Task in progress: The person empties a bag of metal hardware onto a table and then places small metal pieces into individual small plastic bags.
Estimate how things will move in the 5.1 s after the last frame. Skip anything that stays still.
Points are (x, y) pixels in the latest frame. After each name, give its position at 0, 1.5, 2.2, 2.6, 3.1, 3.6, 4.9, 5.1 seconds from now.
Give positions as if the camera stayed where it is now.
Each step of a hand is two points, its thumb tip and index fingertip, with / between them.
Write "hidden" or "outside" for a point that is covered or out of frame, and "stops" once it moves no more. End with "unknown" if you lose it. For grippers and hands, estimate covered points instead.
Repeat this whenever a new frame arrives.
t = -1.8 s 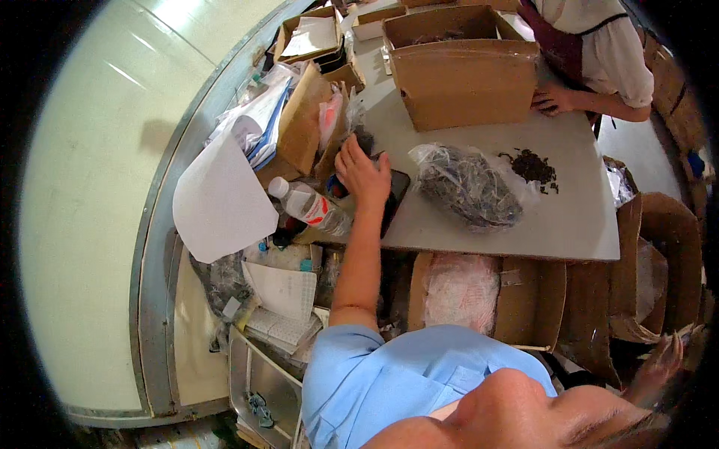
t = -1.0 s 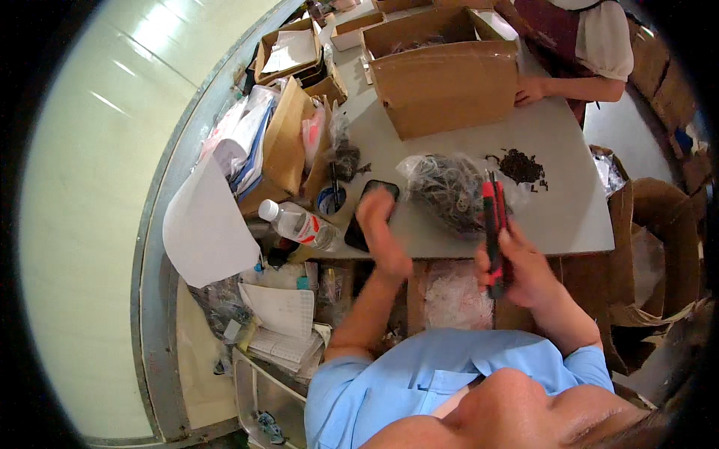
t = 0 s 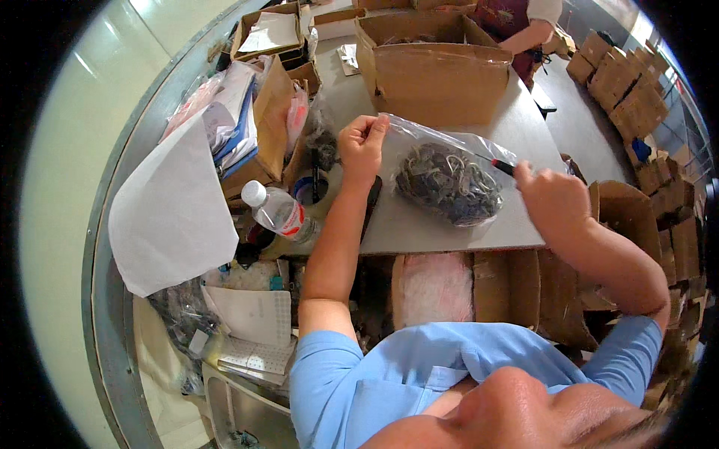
red and black utility knife: (507, 168) (312, 173) stops
large clear plastic bag: (449, 177) (462, 172) (466, 188) (462, 186) (460, 195) (459, 214) (428, 192) (438, 151)
heap of brass hooks: (449, 184) (449, 179) (461, 192) (453, 186) (452, 204) (442, 222) (418, 195) (430, 158)
left hand: (385, 119)/(387, 130) (493, 196)/(468, 150) (469, 187)/(442, 167) (465, 202)/(446, 206) (474, 246)/(461, 242) (470, 272)/(450, 277) (380, 238)/(372, 249) (393, 142)/(391, 157)
right hand: (526, 186)/(530, 173) (460, 131)/(459, 101) (454, 156)/(447, 131) (438, 125)/(443, 122) (448, 136)/(459, 125) (464, 151)/(475, 159) (481, 191)/(492, 204) (475, 121)/(479, 138)

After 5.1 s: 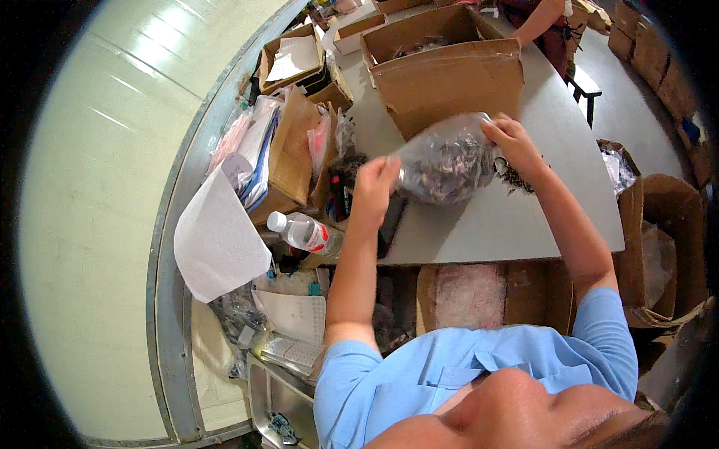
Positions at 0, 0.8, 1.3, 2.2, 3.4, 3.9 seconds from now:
large clear plastic bag: (443, 164) (421, 125) (451, 78) (683, 247) (661, 266) (661, 266)
left hand: (397, 161)/(399, 176) (478, 192)/(464, 158) (490, 206)/(484, 166) (471, 206)/(458, 172) (515, 276)/(517, 267) (509, 285)/(499, 280)
right hand: (481, 125)/(492, 141) (410, 68)/(419, 76) (506, 15)/(493, 19) (701, 288)/(702, 281) (526, 290)/(530, 263) (526, 282)/(525, 275)

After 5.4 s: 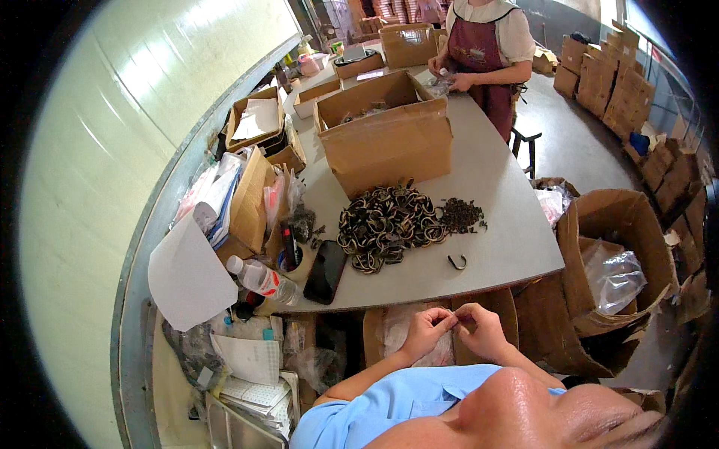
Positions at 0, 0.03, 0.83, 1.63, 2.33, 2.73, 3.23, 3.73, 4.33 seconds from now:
small clear zip bag: (454, 321) (454, 321) (458, 320) (432, 305) (429, 294) (443, 311) (446, 313) (444, 313) (441, 307)
curved brass hook: (457, 264) (457, 264) (457, 264) (457, 264) (457, 264) (457, 264) (462, 268) (464, 265) (439, 299)
curved brass hook: hidden hidden hidden hidden (449, 235) (466, 259) (458, 249) (467, 251) (442, 295)
left hand: (453, 318)/(455, 319) (454, 318)/(455, 320) (455, 303)/(456, 312) (442, 310)/(436, 297) (442, 299)/(437, 282) (457, 317)/(453, 301) (459, 319)/(456, 303) (458, 320)/(455, 305) (455, 314)/(451, 298)
right hand: (457, 328)/(459, 313) (458, 327)/(460, 312) (469, 343)/(459, 330) (449, 234)/(442, 224) (449, 231)/(448, 225) (467, 257)/(464, 254) (453, 252)/(451, 239) (466, 250)/(465, 243) (445, 290)/(442, 284)

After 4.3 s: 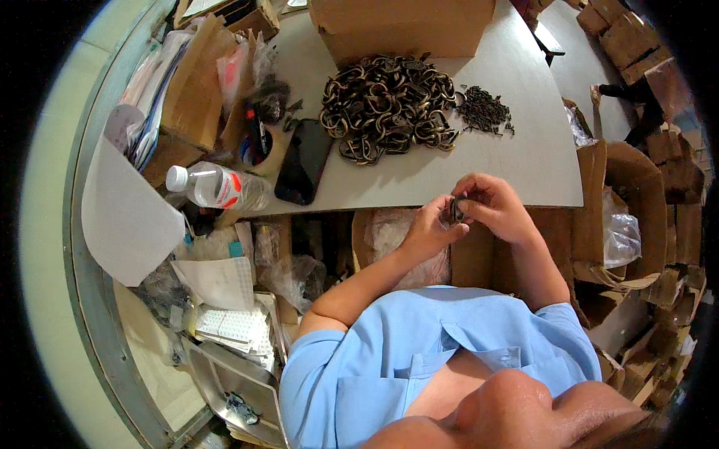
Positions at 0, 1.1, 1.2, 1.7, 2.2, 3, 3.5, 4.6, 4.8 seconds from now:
small clear zip bag: (449, 217) (461, 231) (464, 230) (465, 230) (469, 221) (454, 69) hidden hidden hidden
left hand: (466, 229)/(461, 207) (475, 243)/(472, 221) (476, 243)/(473, 222) (475, 246)/(480, 224) (468, 216)/(465, 215) (460, 69)/(464, 68) (419, 238)/(418, 234) (448, 214)/(444, 225) (446, 206)/(445, 224)
right hand: (463, 201)/(460, 193) (514, 133)/(515, 129) (513, 142)/(514, 138) (479, 234)/(475, 225) (476, 224)/(481, 217) (494, 194)/(499, 194) (494, 201)/(498, 199) (457, 240)/(460, 224) (462, 230)/(460, 218)

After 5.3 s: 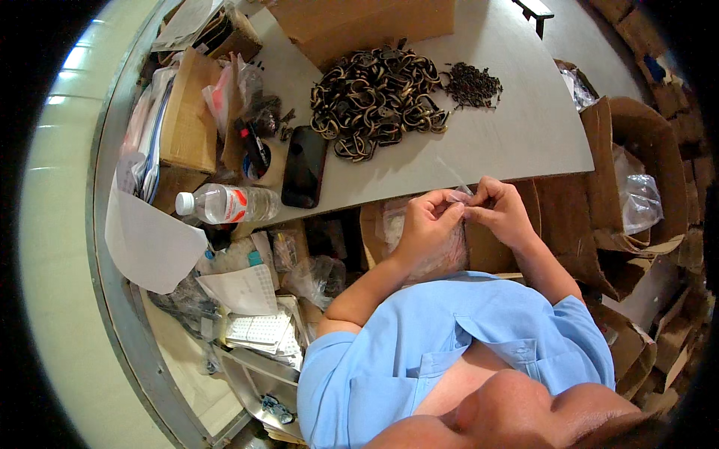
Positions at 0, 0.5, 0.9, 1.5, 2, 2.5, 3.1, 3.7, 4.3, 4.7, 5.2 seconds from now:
small clear zip bag: (453, 186) (463, 197) (453, 199) (437, 191) (444, 207) (438, 185) (438, 181) (435, 179) (442, 191) (457, 206) (462, 206)
curved brass hook: hidden hidden hidden hidden hidden (436, 116) (449, 140) (436, 153) (477, 152) (490, 141) (488, 148)
curved brass hook: hidden hidden hidden hidden hidden hidden hidden hidden (479, 134) (485, 130) (497, 133)
left hand: (464, 204)/(466, 200) (460, 203)/(455, 201) (448, 201)/(444, 208) (443, 184)/(417, 178) (464, 220)/(451, 194) (460, 201)/(446, 164) (459, 189)/(435, 142) (454, 184)/(428, 140) (464, 201)/(448, 165) (477, 218)/(466, 188) (480, 219)/(471, 195)
right hand: (464, 212)/(476, 208) (473, 205)/(467, 195) (472, 209)/(461, 201) (478, 215)/(457, 206) (447, 115)/(442, 107) (443, 114)/(435, 112) (465, 125)/(463, 120) (459, 164)/(450, 158) (499, 156)/(492, 153) (493, 141)/(491, 132) (508, 154)/(503, 145)

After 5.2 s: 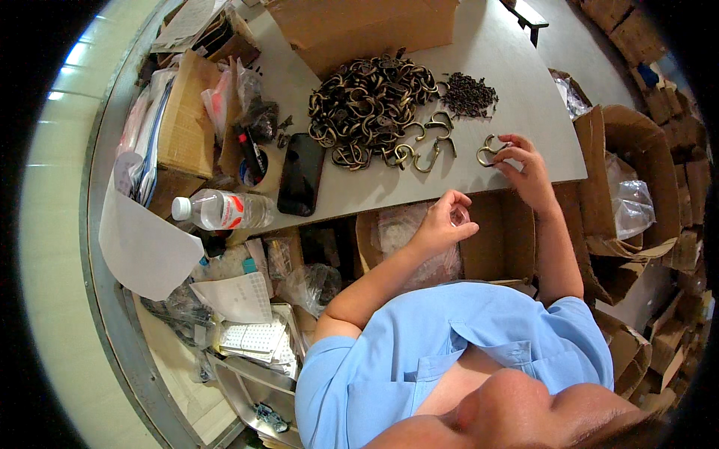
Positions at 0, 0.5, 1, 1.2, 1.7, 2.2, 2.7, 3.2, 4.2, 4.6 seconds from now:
small clear zip bag: (458, 216) (458, 214) (462, 217) (464, 221) (464, 221) (467, 223) (465, 223) (477, 215) (480, 212) (444, 139)
curved brass hook: (484, 158) (461, 213) hidden hidden hidden hidden hidden hidden hidden hidden
curved brass hook: (493, 144) (464, 208) hidden hidden hidden hidden hidden hidden hidden hidden
left hand: (476, 228)/(467, 204) (476, 223)/(466, 200) (478, 234)/(470, 200) (477, 235)/(470, 197) (472, 229)/(471, 195) (470, 233)/(470, 203) (476, 237)/(475, 217) (491, 231)/(489, 217) (478, 205)/(475, 205) (428, 113)/(423, 122)
right hand: (503, 164)/(499, 155) (487, 211)/(479, 202) (467, 225)/(468, 216) (470, 221)/(470, 214) (474, 233)/(471, 223) (485, 256)/(468, 234) (495, 161)/(488, 153) (496, 138)/(493, 131) (486, 213)/(488, 204) (512, 187)/(515, 187)

